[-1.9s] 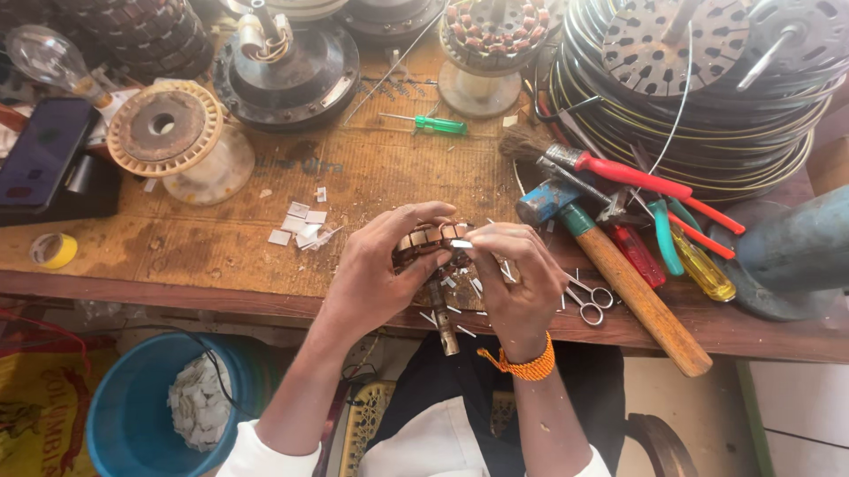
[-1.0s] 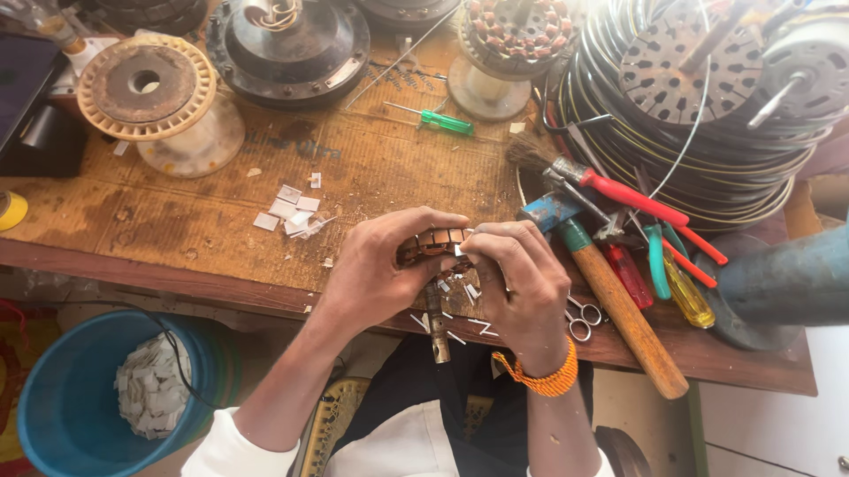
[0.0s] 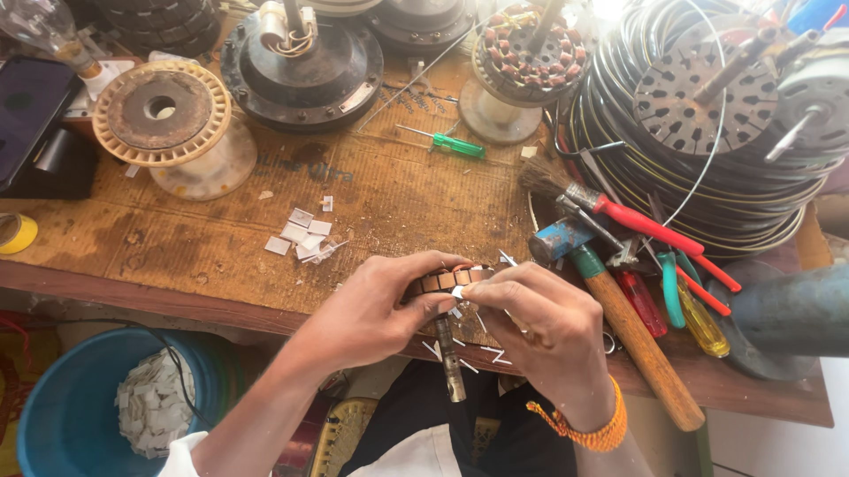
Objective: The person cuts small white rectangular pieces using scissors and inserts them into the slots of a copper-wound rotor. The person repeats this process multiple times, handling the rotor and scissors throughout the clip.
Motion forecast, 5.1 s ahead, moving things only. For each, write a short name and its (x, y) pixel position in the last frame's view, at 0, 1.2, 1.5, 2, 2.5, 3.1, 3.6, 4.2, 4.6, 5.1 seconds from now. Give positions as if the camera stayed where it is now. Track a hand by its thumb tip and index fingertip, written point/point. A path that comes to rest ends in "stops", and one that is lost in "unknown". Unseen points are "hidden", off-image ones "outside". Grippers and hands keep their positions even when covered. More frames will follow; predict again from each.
copper-wound rotor with shaft: (444, 282) (450, 308) (432, 315) (440, 326) stops
small white rectangular piece: (458, 291) (443, 329) (440, 333) (454, 343) (454, 338) (455, 337) (460, 341) (455, 346) (461, 344) hidden
left hand: (456, 300)/(470, 262) (436, 346)/(465, 289) (456, 350)/(433, 281) (461, 349)/(440, 301) (460, 343)/(437, 303) (456, 343)/(435, 306) (462, 345)/(440, 309) (455, 349)/(435, 315) (463, 352)/(442, 316) (469, 355)/(443, 320)
right hand: (475, 304)/(472, 285) (449, 332)/(483, 268) (444, 340)/(461, 292) (456, 347)/(472, 301) (454, 340)/(469, 301) (454, 343)/(469, 303) (460, 345)/(473, 307) (456, 350)/(468, 311) (458, 350)/(471, 318) (461, 355)/(472, 312)

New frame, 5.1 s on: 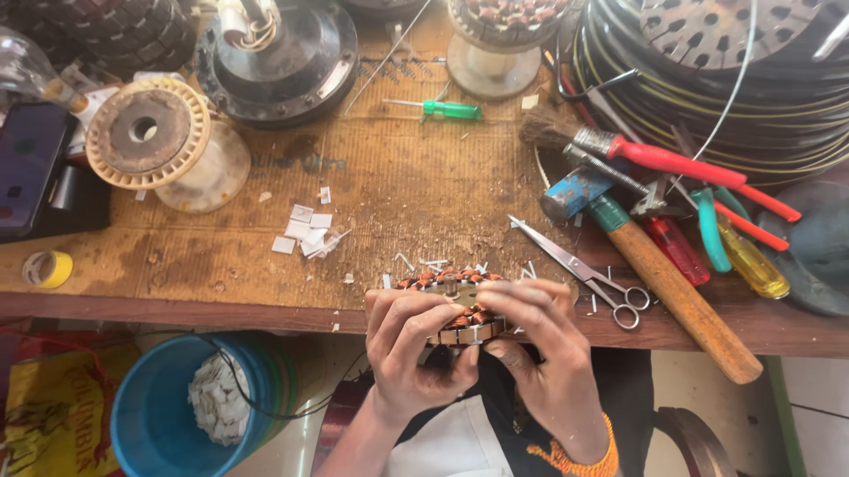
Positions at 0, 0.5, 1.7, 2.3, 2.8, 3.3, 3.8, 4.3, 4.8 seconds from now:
copper-wound rotor with shaft: (458, 307) (453, 306) (466, 210) (473, 200) (440, 205) stops
steel scissors: (581, 270) (581, 270) (588, 271) (590, 271) (585, 266) (579, 263) (583, 264) (609, 317) (576, 332)
small white rectangular piece: (283, 245) (283, 245) (283, 245) (283, 245) (282, 250) (280, 255) (270, 277) (243, 300) (453, 376)
left hand: (483, 340)/(451, 307) (482, 338)/(442, 310) (457, 243)/(484, 181) (497, 221)/(485, 190) (360, 231)/(335, 190) (269, 267)/(269, 247) (275, 281)/(267, 233) (246, 305)/(241, 292) (450, 382)/(447, 369)
right hand: (479, 339)/(483, 294) (468, 333)/(479, 282) (608, 294)/(610, 283) (607, 294)/(613, 287) (618, 298)/(615, 292) (619, 320)/(615, 310) (623, 321)/(631, 310) (632, 370)/(644, 311) (494, 387)/(499, 342)

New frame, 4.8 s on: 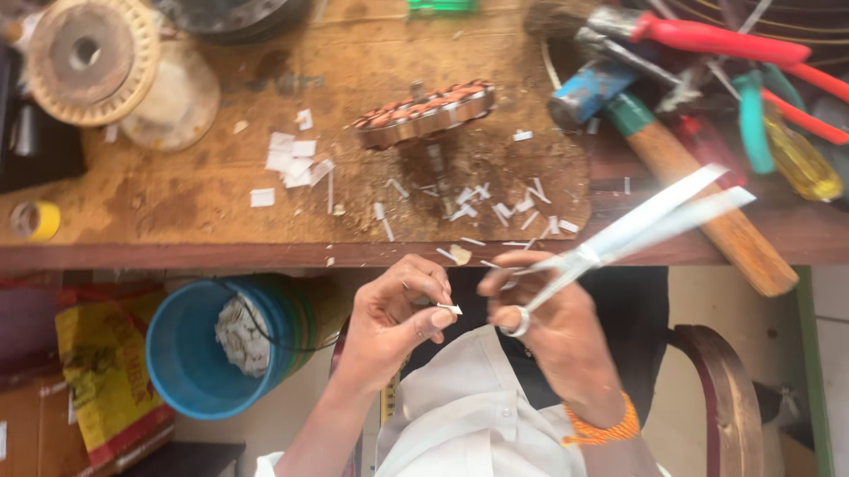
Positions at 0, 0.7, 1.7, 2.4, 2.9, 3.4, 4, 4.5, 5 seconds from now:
steel scissors: (590, 254) (518, 274) (495, 328) (498, 323) (499, 321) (621, 255) (605, 279) (558, 262) (492, 324)
small white rectangular piece: (451, 309) (450, 302) (474, 267) (473, 266) (462, 250) (497, 295) (524, 295) (479, 270) (464, 255)
left hand: (446, 316)/(443, 302) (458, 307)/(451, 298) (468, 260)/(469, 253) (465, 255)/(467, 253) (453, 237)/(457, 236) (489, 300)/(486, 250) (510, 304)/(519, 294) (473, 266)/(477, 252) (457, 245)/(458, 238)
right hand: (496, 318)/(502, 270) (457, 310)/(470, 292) (503, 430)/(469, 362) (506, 416)/(475, 354) (507, 399)/(496, 372) (516, 302)/(520, 271) (513, 299)/(535, 279) (503, 322)/(501, 289) (499, 416)/(468, 353)

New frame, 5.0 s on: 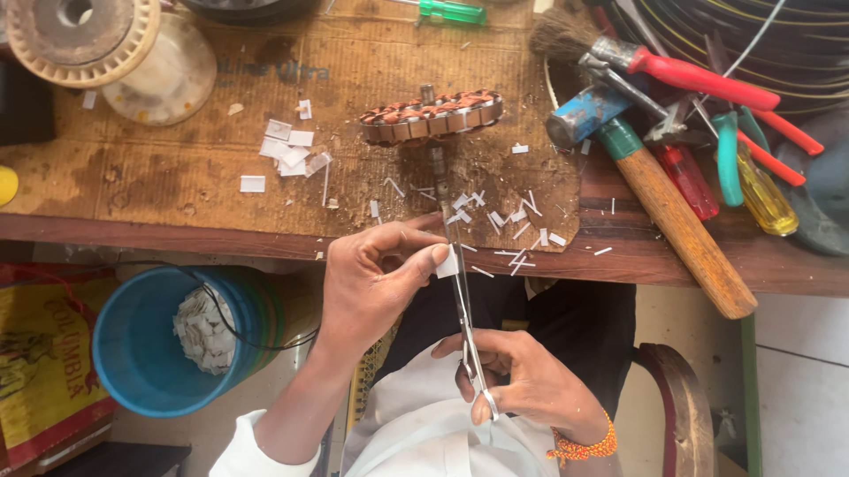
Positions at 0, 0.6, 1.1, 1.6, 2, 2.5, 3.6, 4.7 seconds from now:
steel scissors: (467, 331) (514, 303) (638, 279) (520, 304) (493, 316) (485, 323) (588, 202) (588, 202)
small white rectangular piece: (447, 262) (436, 245) (505, 292) (485, 257) (473, 251) (469, 255) (458, 296) (490, 299)
left hand: (440, 252)/(441, 246) (428, 234)/(431, 228) (497, 298)/(498, 270) (471, 255)/(477, 243) (462, 251)/(467, 245) (462, 251)/(466, 250) (451, 296)/(442, 293) (483, 302)/(483, 299)
right hand: (468, 421)/(439, 360) (480, 385)/(477, 353) (520, 289)/(541, 268) (497, 402)/(482, 325) (498, 405)/(491, 367) (485, 414)/(494, 389) (576, 254)/(579, 219) (496, 303)/(508, 289)

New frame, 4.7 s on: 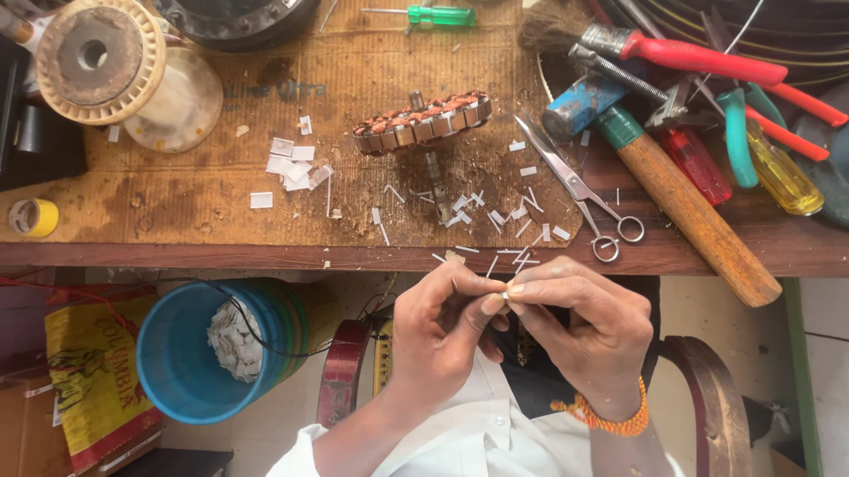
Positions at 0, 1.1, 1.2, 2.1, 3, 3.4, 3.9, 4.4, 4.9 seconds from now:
copper-wound rotor with shaft: (422, 125) (422, 125) (422, 125) (422, 125) (422, 125) (422, 125) (436, 126) (447, 179) (430, 168)
small white rectangular piece: (505, 295) (532, 284) (521, 285) (504, 306) (517, 327) (555, 317) (604, 305) (584, 225) (472, 191)
left hand: (498, 299)/(498, 296) (514, 297)/(526, 283) (505, 296)/(517, 286) (491, 318)/(487, 305) (500, 359)/(509, 334) (508, 333)/(500, 321) (437, 164)/(431, 86) (476, 191)/(454, 69) (457, 189)/(453, 110)
right hand: (511, 298)/(521, 284) (533, 285)/(552, 278) (525, 286)/(541, 280) (514, 301)/(510, 288) (530, 314)/(528, 303) (545, 314)/(539, 304) (617, 314)/(610, 307) (591, 225)/(604, 216) (469, 191)/(489, 183)

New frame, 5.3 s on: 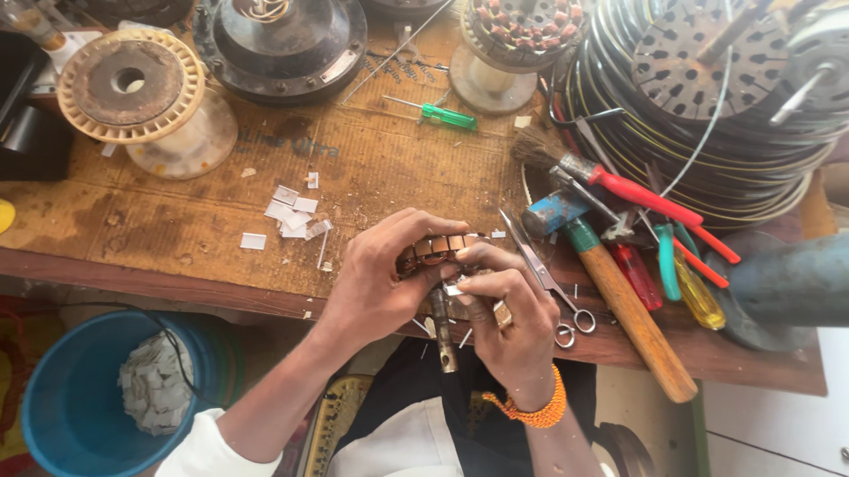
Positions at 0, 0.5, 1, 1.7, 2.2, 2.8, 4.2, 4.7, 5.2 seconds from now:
copper-wound rotor with shaft: (438, 252) (440, 264) (431, 269) (453, 285) (459, 270) (450, 279) (442, 282) (447, 255) (455, 220)
small white rectangular piece: (454, 289) (467, 267) (461, 264) (471, 297) (467, 280) (459, 287) (456, 301) hidden hidden
left hand: (451, 270)/(461, 229) (455, 276)/(468, 236) (455, 285)/(468, 228) (458, 305)/(474, 264) (450, 292)/(460, 255) (453, 300)/(454, 266) (459, 308)/(435, 277) (436, 273)/(440, 238) (439, 253)/(444, 189)
right hand: (461, 283)/(472, 280) (478, 266)/(480, 259) (478, 273)/(479, 261) (490, 309)/(489, 294) (490, 300)/(477, 278) (473, 296)/(465, 283) (456, 308)/(469, 278) (557, 306)/(558, 289) (585, 322)/(586, 313)

